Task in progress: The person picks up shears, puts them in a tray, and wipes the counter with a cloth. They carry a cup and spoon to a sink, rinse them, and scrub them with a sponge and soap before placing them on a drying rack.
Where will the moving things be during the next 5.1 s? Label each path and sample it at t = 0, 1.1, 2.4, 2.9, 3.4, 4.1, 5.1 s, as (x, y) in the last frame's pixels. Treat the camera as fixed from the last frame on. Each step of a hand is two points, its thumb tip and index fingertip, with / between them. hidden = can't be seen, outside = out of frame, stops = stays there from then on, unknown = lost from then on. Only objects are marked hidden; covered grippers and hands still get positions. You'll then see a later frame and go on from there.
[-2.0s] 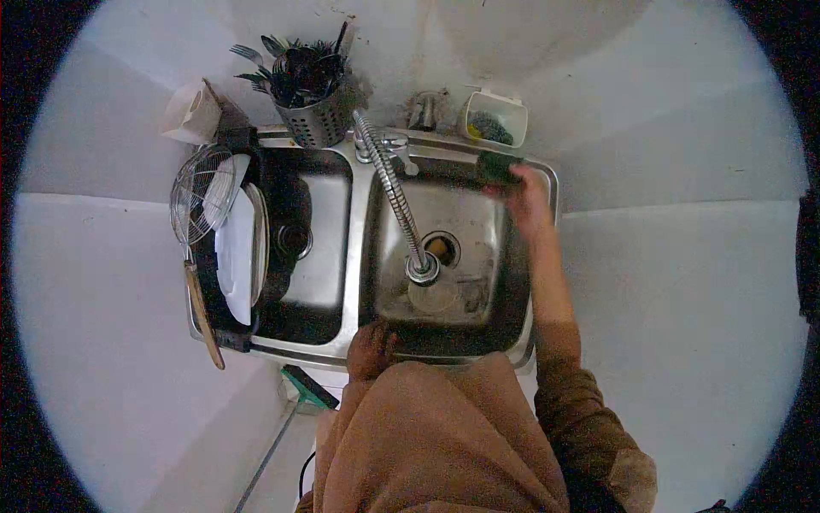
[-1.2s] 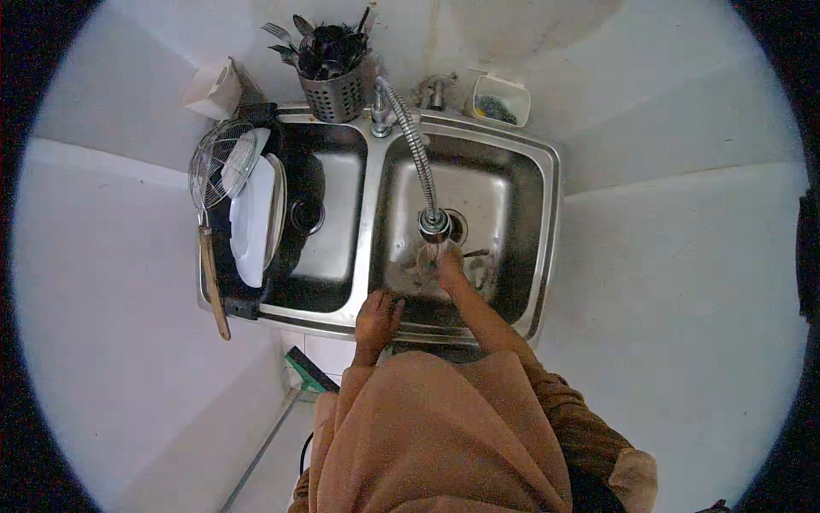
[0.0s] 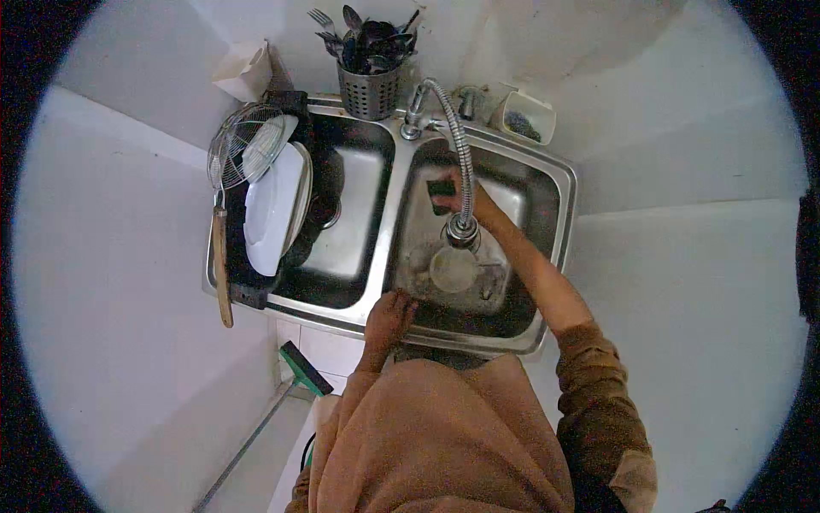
yellow sponge with dark green pad: (441, 195) (406, 151) stops
worn yellow and green sponge: (465, 231) (465, 231) (465, 231) (461, 234) (509, 254) (507, 254) (486, 293)
metal spoon: (488, 267) (488, 267) (452, 324) (448, 286) (495, 267) (495, 264) (470, 256)
left hand: (414, 307)/(407, 299) (415, 307)/(409, 297) (452, 284)/(463, 291) (448, 294)/(455, 295) (495, 276)/(497, 271) (499, 271)/(501, 268) (470, 268)/(469, 268)
right hand: (438, 198)/(438, 180) (456, 238)/(456, 234) (499, 268)/(500, 268) (461, 244)/(461, 234) (513, 266)/(517, 256) (509, 249)/(506, 249) (495, 266)/(503, 261)

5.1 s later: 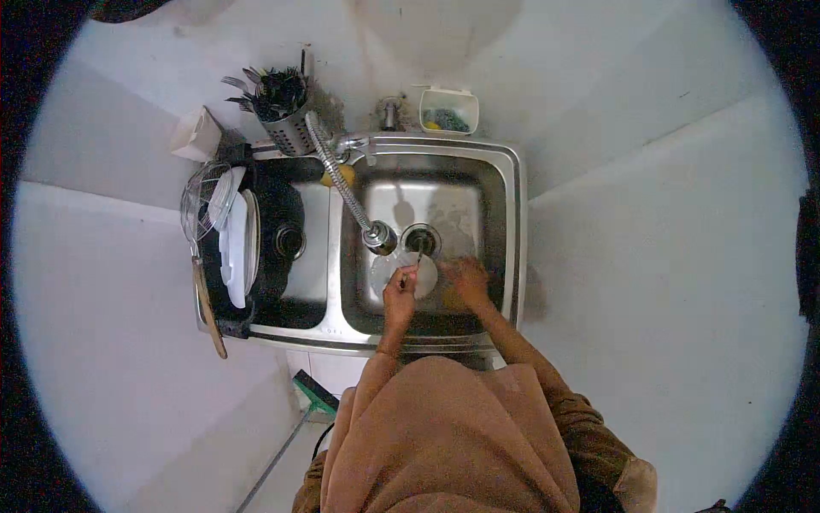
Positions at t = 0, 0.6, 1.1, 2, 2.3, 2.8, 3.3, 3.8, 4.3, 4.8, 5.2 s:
worn yellow and green sponge: (454, 296) (454, 296) (454, 296) (454, 296) (454, 296) (454, 296) (454, 296) (454, 296) (454, 296) (445, 286) (446, 275)
metal spoon: (418, 260) (389, 264) (400, 260) (260, 64) (259, 80) hidden hidden hidden hidden hidden hidden
left hand: (414, 272)/(416, 272) (394, 274)/(396, 277) (399, 277)/(400, 279) (365, 283)/(368, 279) (367, 293)/(366, 288) (369, 291)/(372, 288) (373, 289)/(373, 285) (374, 292)/(374, 285) (398, 282)/(390, 279) (397, 284)/(376, 265) (417, 301)/(394, 282)
right hand: (445, 266)/(454, 259) (399, 253)/(403, 251) (405, 249)/(400, 239) (254, 31)/(256, 27) (237, 66)/(244, 60) (349, 70)/(351, 68) (420, 301)/(422, 297) (413, 280)/(423, 268) (399, 303)/(398, 284) (441, 293)/(439, 284) (441, 281)/(441, 272)

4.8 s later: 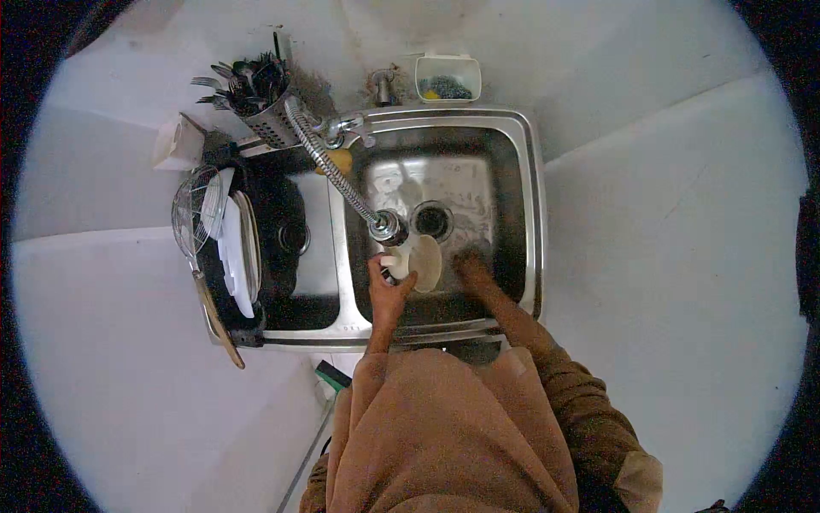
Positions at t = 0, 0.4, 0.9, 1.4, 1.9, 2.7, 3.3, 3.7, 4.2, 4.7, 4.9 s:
worn yellow and green sponge: (461, 264) (462, 255) (500, 247) (486, 261) (453, 266) (448, 272) (430, 86) (431, 87) (432, 89) (445, 248) (446, 249)
cream cup with handle: (419, 263) (431, 267) (464, 264) (454, 269) (466, 271) (445, 278) (409, 275) (407, 271) (414, 266) (456, 254) (456, 263)
left hand: (412, 272)/(386, 254) (435, 289)/(408, 271) (449, 303)/(438, 270) (433, 280)/(419, 271) (444, 280)/(430, 270) (422, 284)/(412, 279) (389, 279)/(371, 273) (390, 277)/(376, 268) (399, 273)/(383, 262) (438, 264)/(421, 252) (435, 263)/(423, 254)
right hand: (458, 272)/(454, 262) (457, 262)/(456, 252) (480, 254)/(483, 231) (491, 269)/(494, 241) (450, 268)/(452, 259) (458, 282)/(453, 277) (431, 86)/(428, 83) (432, 93)/(436, 92) (433, 89)/(430, 87) (443, 249)/(445, 240) (461, 286)/(452, 275)

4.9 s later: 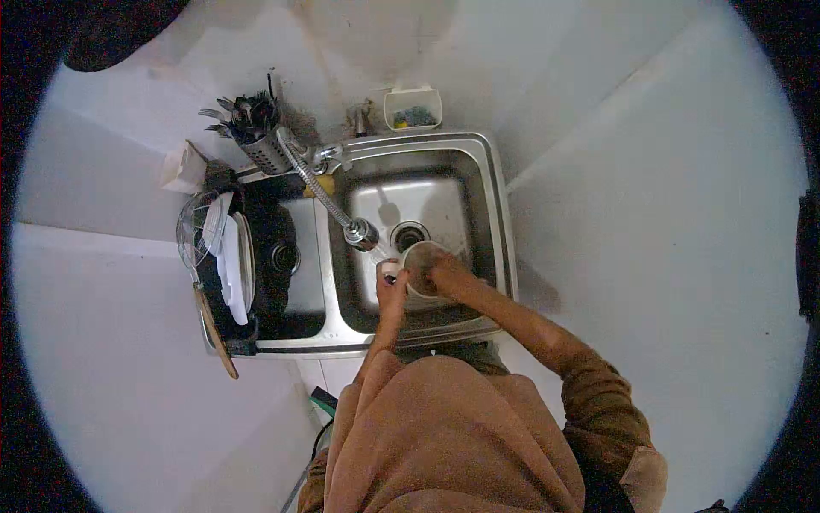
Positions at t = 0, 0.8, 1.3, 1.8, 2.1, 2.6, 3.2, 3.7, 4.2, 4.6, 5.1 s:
worn yellow and green sponge: (418, 257) (419, 260) hidden hidden hidden hidden (413, 278) (414, 271) (421, 258) (427, 247) (428, 247)
cream cup with handle: (427, 268) (434, 264) (432, 272) (425, 264) (423, 269) (426, 273) (423, 263) (415, 262) (415, 263) (406, 267) (415, 264)
left hand: (408, 269)/(398, 262) (409, 263)/(401, 263) (410, 269)/(403, 267) (404, 266)/(396, 266) (402, 267)/(393, 267) (404, 271)/(397, 270) (402, 261)/(393, 260) (386, 260)/(388, 261) (386, 264)/(404, 256) (391, 265)/(395, 258) (417, 277)/(412, 268)
right hand: (433, 288)/(424, 279) (422, 262)/(421, 254) (414, 279)/(413, 271) (415, 263)/(414, 251) (434, 287)/(424, 277) (403, 288)/(400, 281) (413, 279)/(410, 273) (410, 300)/(411, 281) (428, 235)/(413, 240) (428, 251)/(429, 244) (419, 254)/(413, 246)

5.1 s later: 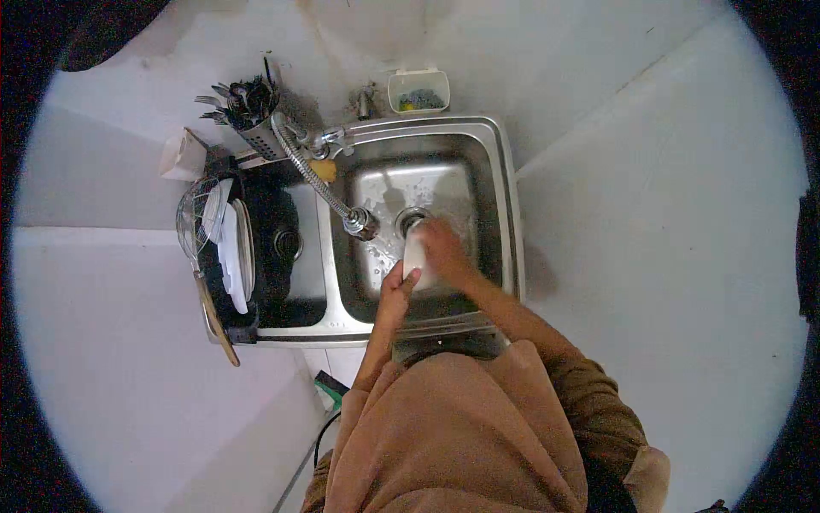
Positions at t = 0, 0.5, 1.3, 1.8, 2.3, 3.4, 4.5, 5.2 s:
worn yellow and green sponge: (432, 237) (434, 237) (445, 259) (451, 270) stops
cream cup with handle: (418, 254) (418, 258) (391, 242) (383, 258) (394, 259) (391, 258) (392, 264) (366, 276)
left hand: (419, 268)/(415, 257) (392, 259)/(404, 249) (361, 247)/(376, 235) (366, 252)/(374, 246) (376, 223)/(388, 227) (360, 261)/(379, 262) (363, 249)/(384, 247) (339, 257)/(353, 260)
right hand: (422, 244)/(416, 235) (439, 258)/(435, 244) (439, 264)/(439, 256) (378, 242)/(376, 221) (415, 246)/(411, 243) (391, 258)/(393, 248) (412, 242)/(399, 248) (403, 229)/(391, 232)

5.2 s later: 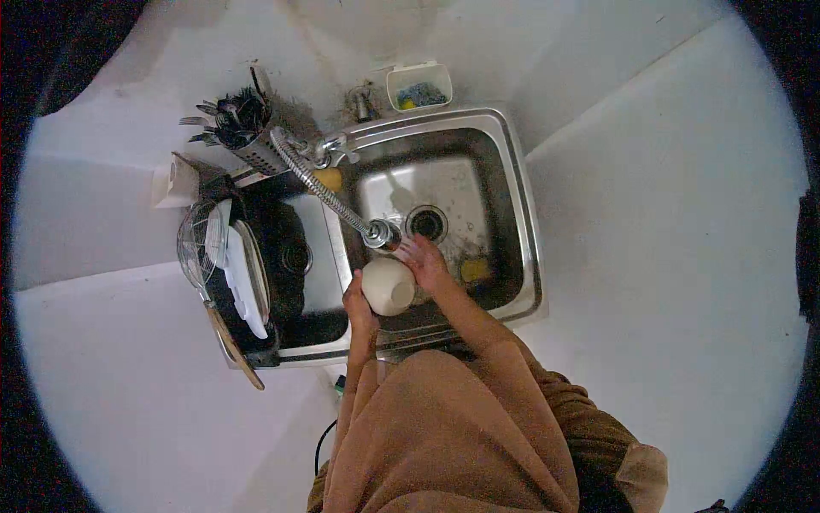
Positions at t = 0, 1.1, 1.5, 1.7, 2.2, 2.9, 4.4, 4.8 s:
worn yellow and green sponge: (475, 269) (475, 269) (475, 269) (475, 269) (466, 259) (403, 258) (428, 214) (411, 85)
cream cup with handle: (387, 286) (386, 285) (372, 295) (372, 291) (369, 294) (367, 295) (381, 286) (382, 283)
left hand: (357, 270)/(371, 271) (354, 274)/(367, 272) (339, 282)/(352, 283) (340, 279)/(351, 278) (339, 284)/(350, 282) (335, 285)/(347, 284) (350, 270)/(362, 273) (351, 268)/(364, 272)
right hand: (418, 233)/(406, 237) (393, 193)/(376, 195) (429, 275)/(423, 283) (424, 242)/(421, 251) (471, 262)/(467, 249) (399, 263)/(390, 249) (437, 208)/(435, 193) (411, 79)/(429, 74)

